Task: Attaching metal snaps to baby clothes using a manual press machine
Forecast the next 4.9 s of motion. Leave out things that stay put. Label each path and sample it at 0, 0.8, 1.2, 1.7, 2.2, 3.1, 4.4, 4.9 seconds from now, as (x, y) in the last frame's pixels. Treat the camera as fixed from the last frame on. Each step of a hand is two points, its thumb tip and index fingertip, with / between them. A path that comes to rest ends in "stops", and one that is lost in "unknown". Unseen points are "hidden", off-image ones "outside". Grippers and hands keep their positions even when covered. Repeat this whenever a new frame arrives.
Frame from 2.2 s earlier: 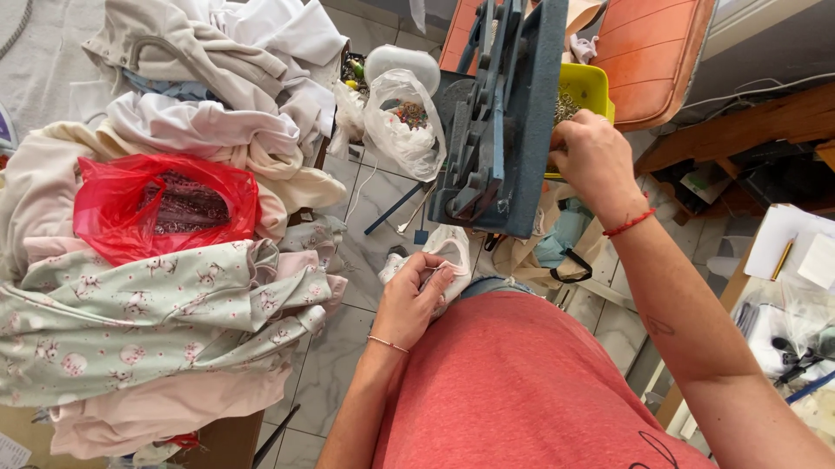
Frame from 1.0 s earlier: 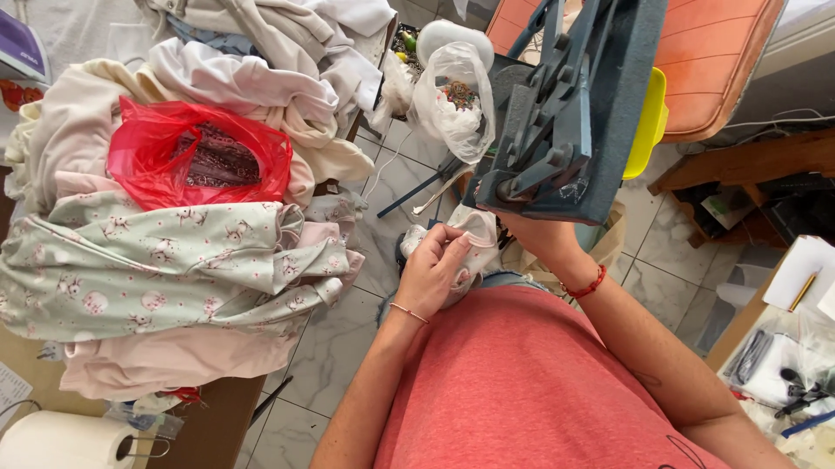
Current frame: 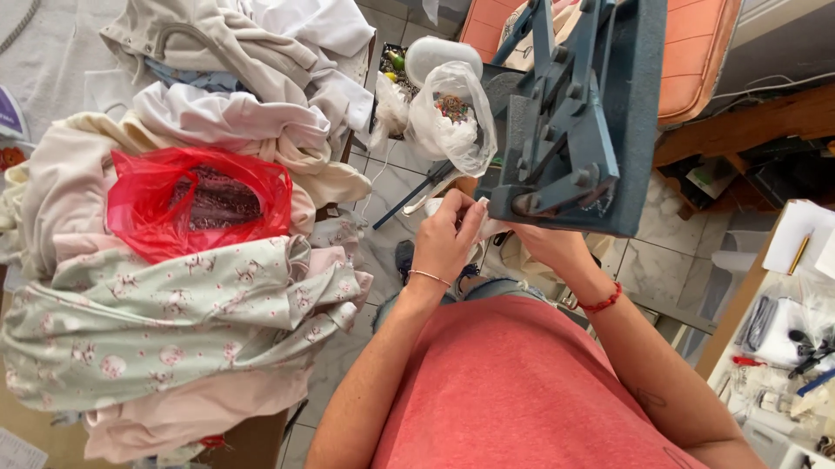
mint green printed baby bodysuit with pink trim: (484, 225) (431, 204) (431, 194) (467, 239) (499, 265) (479, 260) (495, 253) (485, 255)
left hand: (479, 208)/(475, 213) (477, 204)/(475, 210) (480, 206)/(478, 209) (467, 248)/(461, 256) (502, 272)/(501, 259) (487, 250)/(473, 251) (487, 238)/(483, 244) (484, 248)/(488, 250)
right hand: (522, 215)/(509, 203) (527, 202)/(516, 188) (527, 233)/(516, 215) (476, 270)/(479, 271) (572, 136)/(575, 133) (582, 76)/(586, 79) (578, 97)/(585, 96) (513, 210)/(516, 229)

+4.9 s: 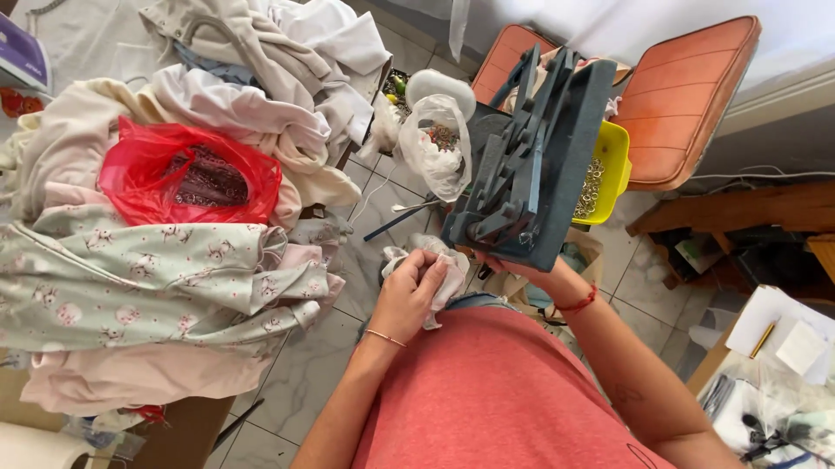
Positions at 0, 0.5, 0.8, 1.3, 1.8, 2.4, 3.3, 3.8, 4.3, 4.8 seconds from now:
mint green printed baby bodysuit with pink trim: (441, 271) (451, 281) (453, 281) (458, 280) (456, 279) (454, 273) (444, 282) (455, 259) (429, 214) (442, 264)
left hand: (440, 264)/(445, 267) (443, 269)/(448, 273) (452, 265)/(456, 270) (453, 262)/(453, 271) (455, 261)/(455, 269) (453, 264)/(456, 265) (447, 270)/(451, 275) (445, 229)/(443, 233) stops
right hand: (476, 235)/(476, 253) (473, 257)/(480, 276) (561, 195)/(569, 189) (566, 194)/(572, 189) (586, 182)/(578, 180) (504, 232)/(507, 224) (470, 271)/(461, 263) (501, 247)/(491, 234) (490, 245)/(489, 236) (476, 245)/(486, 237)

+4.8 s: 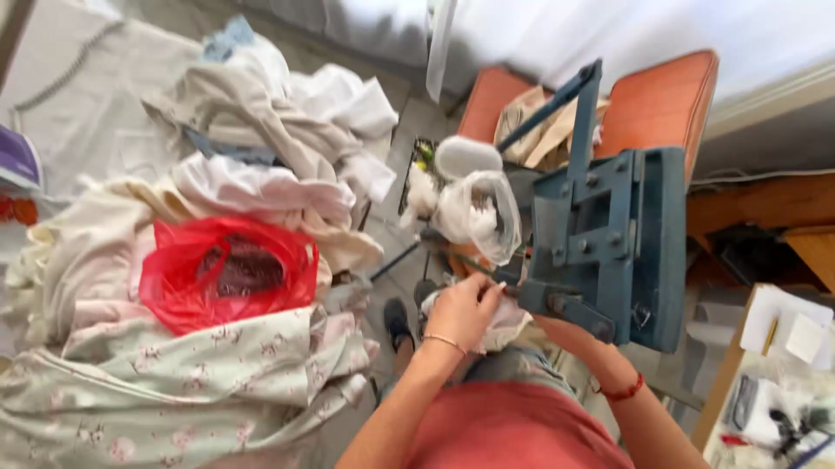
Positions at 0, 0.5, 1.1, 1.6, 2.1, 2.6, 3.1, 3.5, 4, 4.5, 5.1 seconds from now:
mint green printed baby bodysuit with pink trim: (501, 320) (511, 319) (549, 342) (591, 336) (599, 345) (606, 327) (608, 326) (608, 322) (596, 402) (542, 427) (533, 427)
left hand: (499, 286)/(494, 289) (498, 299)/(501, 302) (548, 323)/(541, 317) (579, 315)/(568, 319) (605, 339)/(600, 329) (622, 340)/(626, 335) (617, 365)/(610, 342) (637, 360)/(622, 351) outside (481, 363)/(462, 354) (441, 352)/(446, 350)
right hand: (530, 297)/(541, 289) (505, 372)/(510, 349) (566, 388)/(560, 380) (612, 367)/(602, 363) (613, 361)/(610, 354) (615, 343)/(612, 329) (637, 341)/(640, 343) (640, 352)/(602, 318) (694, 436)/(710, 455) (545, 353)/(550, 339) (563, 354)/(542, 340)

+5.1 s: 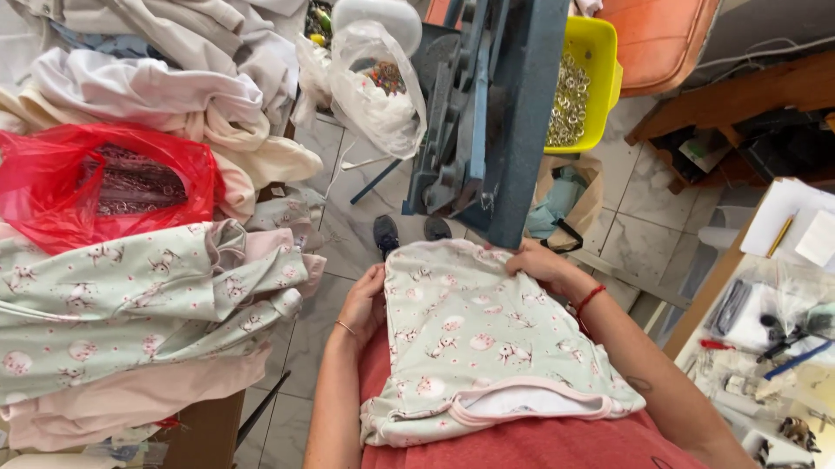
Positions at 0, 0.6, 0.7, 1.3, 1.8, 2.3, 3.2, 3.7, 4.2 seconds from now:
mint green printed baby bodysuit with pink trim: (476, 341) (468, 327) (471, 323) (457, 310) (456, 305) (477, 390) (501, 409) (489, 310) (373, 266)
left hand: (385, 269)/(392, 267) (355, 283)/(354, 270) (344, 297)/(350, 286) (256, 359)/(270, 352) (228, 347)/(245, 335) outside (508, 351)/(512, 283) (467, 320)/(491, 316) (352, 298)/(344, 288)
right hand: (512, 268)/(494, 254) (531, 266)/(533, 232) (552, 276)/(550, 244) (638, 313)/(634, 312) (646, 343)/(647, 310) (736, 417)/(698, 395) (562, 338)/(588, 323) (547, 250)/(585, 236) (519, 109)/(516, 111)

